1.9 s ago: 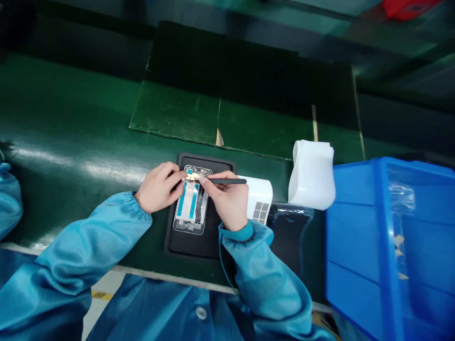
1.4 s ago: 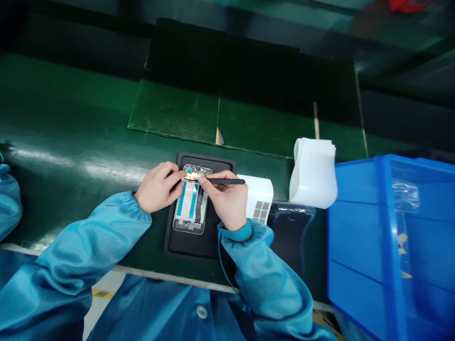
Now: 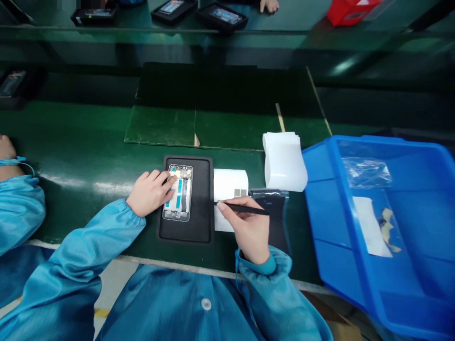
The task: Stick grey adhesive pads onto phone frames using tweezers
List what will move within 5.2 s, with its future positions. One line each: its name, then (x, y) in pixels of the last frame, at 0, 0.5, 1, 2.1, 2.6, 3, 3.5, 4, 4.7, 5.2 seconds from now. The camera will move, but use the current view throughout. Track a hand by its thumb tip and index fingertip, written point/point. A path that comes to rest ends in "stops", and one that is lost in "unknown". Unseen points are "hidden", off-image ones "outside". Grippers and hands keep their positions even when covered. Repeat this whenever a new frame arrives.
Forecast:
black tweezers: (242, 208) (238, 214) (233, 213) (268, 228) (281, 217) (276, 201) (271, 202) (271, 202) (272, 203) (284, 216)
black tray with phone frame: (186, 200) (184, 200) (97, 182) outside hidden hidden hidden hidden hidden hidden
taped black tray with phone frame: (222, 17) (222, 17) (222, 17) (204, 131) (181, 204) (185, 196) stops
left hand: (174, 189)/(177, 179) (160, 191)/(154, 197) (93, 157)/(87, 160) (169, 111)/(166, 113) (199, 171)/(201, 170) (233, 199)/(242, 187) (231, 200)/(243, 190) (231, 200)/(242, 190) (231, 201)/(242, 189) (240, 201)/(243, 198)
right hand: (218, 202)/(225, 203) (219, 207)/(224, 207) (219, 207)/(219, 208) (246, 220)/(248, 220) (258, 210)/(259, 205) (255, 196)/(258, 193) (253, 198)/(255, 195) (253, 198)/(255, 195) (253, 198)/(255, 196) (256, 211)/(260, 208)

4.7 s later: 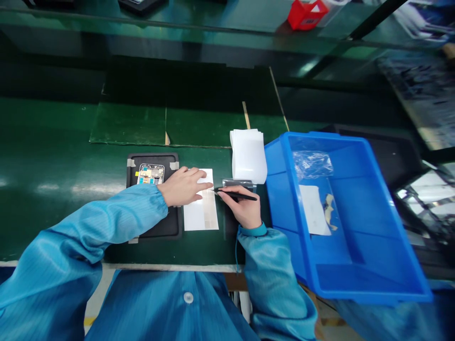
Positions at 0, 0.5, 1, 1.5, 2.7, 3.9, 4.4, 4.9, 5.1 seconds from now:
black tweezers: (235, 195) (241, 207) (226, 208) (224, 207) (174, 181) stops
grey adhesive pad: hidden (210, 199) (195, 202) (193, 201) (155, 184) stops
left hand: (201, 196)/(211, 184) (205, 197)/(209, 193) (189, 198)/(192, 202) (183, 194)/(188, 190) (139, 187)/(140, 182) (139, 187)/(144, 182) (140, 188)/(144, 182) unknown
right hand: (220, 192)/(221, 189) (219, 204)/(223, 201) (205, 206)/(209, 202) (205, 203)/(209, 201) (155, 182)/(160, 183) stops

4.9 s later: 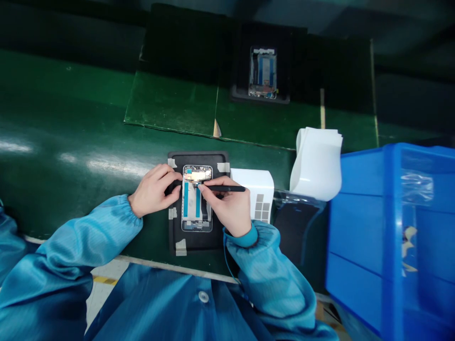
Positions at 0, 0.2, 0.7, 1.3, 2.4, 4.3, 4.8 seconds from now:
black tweezers: (222, 189) (222, 189) (221, 188) (222, 188) (228, 187) (250, 224) (243, 230)
right hand: (201, 185)/(204, 186) (201, 185)/(204, 186) (201, 185)/(203, 186) (201, 185)/(204, 185) (205, 183)/(210, 182) (235, 218)/(235, 218) (232, 223)/(231, 224)

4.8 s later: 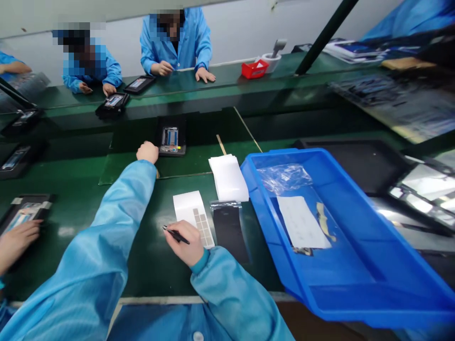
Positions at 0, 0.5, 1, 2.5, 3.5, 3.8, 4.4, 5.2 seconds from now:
black tweezers: (176, 235) (208, 242) (222, 218) (214, 213) (206, 225) (199, 225) (193, 221) (162, 203)
black tray with phone frame: (171, 137) (142, 161) (143, 225) (143, 226) (143, 226) (143, 226) (145, 228) (148, 226)
grey adhesive pad: hidden hidden hidden hidden (182, 225) (175, 226) (169, 224) (145, 208)
left hand: (157, 150)/(153, 149) (108, 152)/(114, 149) (167, 190)/(170, 185) (191, 223)/(197, 210) (178, 224)/(180, 226) (172, 224)/(174, 227) (128, 210)/(129, 200) (137, 217)/(140, 209)
right hand: (168, 232)/(167, 232) (191, 235)/(193, 233) (207, 218)/(210, 215) (200, 214)/(203, 212) (189, 225)/(193, 221) (183, 228)/(186, 223) (177, 221)/(182, 220) (148, 206)/(153, 206)

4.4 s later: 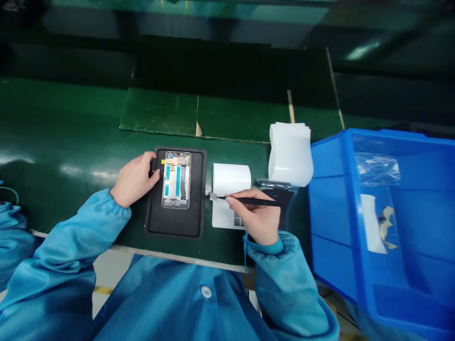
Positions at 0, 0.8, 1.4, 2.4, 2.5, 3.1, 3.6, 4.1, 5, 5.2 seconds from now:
black tweezers: (249, 201) (204, 170) stops
black tray with phone frame: (176, 192) (185, 196) stops
grey adhesive pad: (213, 196) (179, 171) stops
left hand: (157, 169)/(157, 157) (167, 179)/(171, 171) (167, 180)/(171, 171) (167, 179)/(172, 172) (167, 179)/(172, 172) (167, 179)/(171, 171) (167, 179)/(171, 171) (167, 179)/(171, 171) stops
right hand: (225, 196)/(231, 196) (184, 170)/(190, 170) stops

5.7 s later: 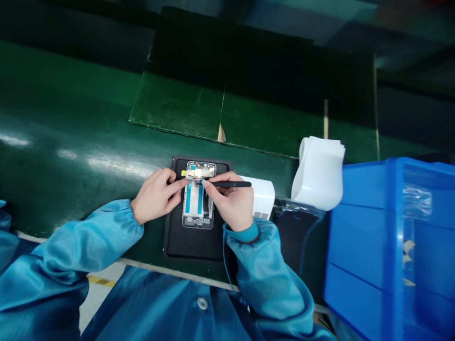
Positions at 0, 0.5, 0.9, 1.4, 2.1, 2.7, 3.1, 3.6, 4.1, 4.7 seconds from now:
black tweezers: (227, 184) (227, 184) (226, 184) (223, 184) (254, 218) (280, 253) (339, 289) (374, 280) (372, 269) (366, 264)
left hand: (179, 189)/(188, 180) (179, 189)/(189, 181) (181, 189)/(189, 180) (184, 193)/(195, 181) (185, 195)/(190, 188) (182, 191)/(195, 180) (249, 204)/(259, 192) (308, 219)/(311, 212) (314, 226)/(311, 222) (309, 223)/(305, 221)
right hand: (204, 181)/(210, 181) (204, 181)/(209, 181) (204, 180)/(209, 182) (205, 180)/(210, 181) (224, 209)/(229, 208) (251, 242)/(256, 241) (310, 269)/(312, 265) (342, 255)/(349, 253) (342, 247)/(351, 244) (340, 242)/(344, 240)

